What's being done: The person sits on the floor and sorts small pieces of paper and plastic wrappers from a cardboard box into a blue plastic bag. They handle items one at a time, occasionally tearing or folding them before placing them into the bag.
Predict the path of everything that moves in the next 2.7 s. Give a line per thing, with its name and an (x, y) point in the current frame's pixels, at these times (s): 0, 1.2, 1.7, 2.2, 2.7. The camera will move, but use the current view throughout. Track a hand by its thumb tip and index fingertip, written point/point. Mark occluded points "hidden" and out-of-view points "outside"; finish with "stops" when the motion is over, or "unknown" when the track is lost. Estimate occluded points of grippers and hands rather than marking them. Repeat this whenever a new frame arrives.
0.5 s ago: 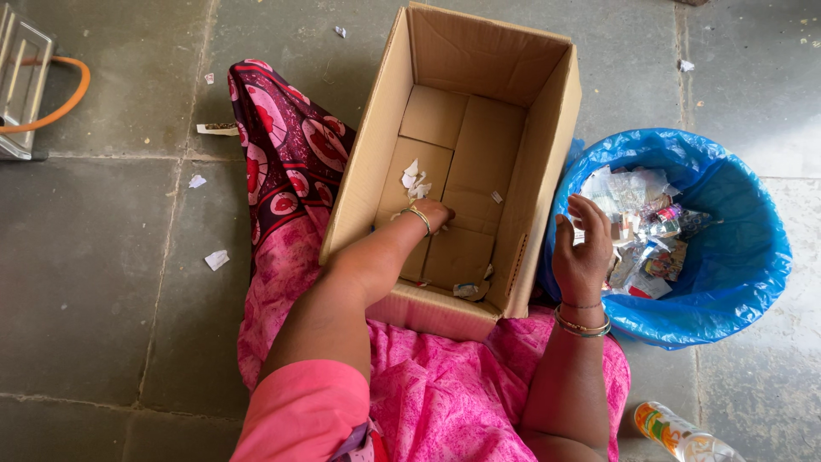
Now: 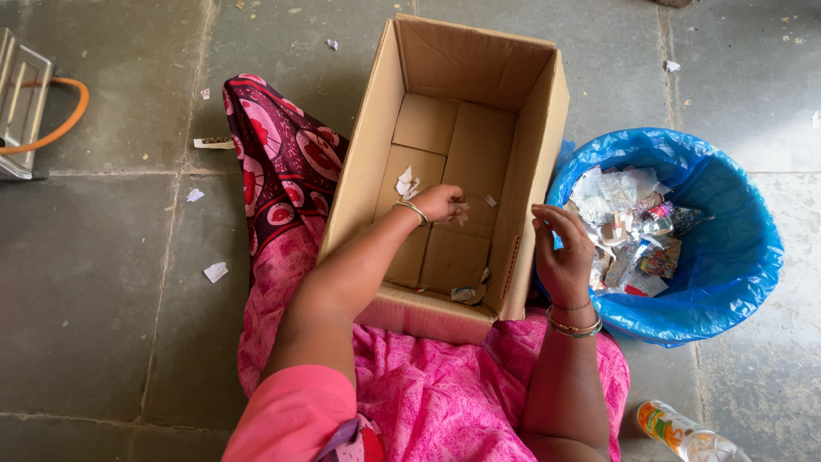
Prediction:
crumpled white paper scraps: (459, 214) (482, 230) (493, 223) (516, 235) hidden
left hand: (461, 210)/(464, 209) (488, 220)/(510, 182) (482, 221)/(505, 174) (479, 222)/(499, 169) (421, 157)/(423, 119)
right hand: (539, 222)/(537, 209) (515, 227)/(513, 221) (508, 226)/(514, 202) (528, 223)/(524, 216) (701, 270)/(768, 280)

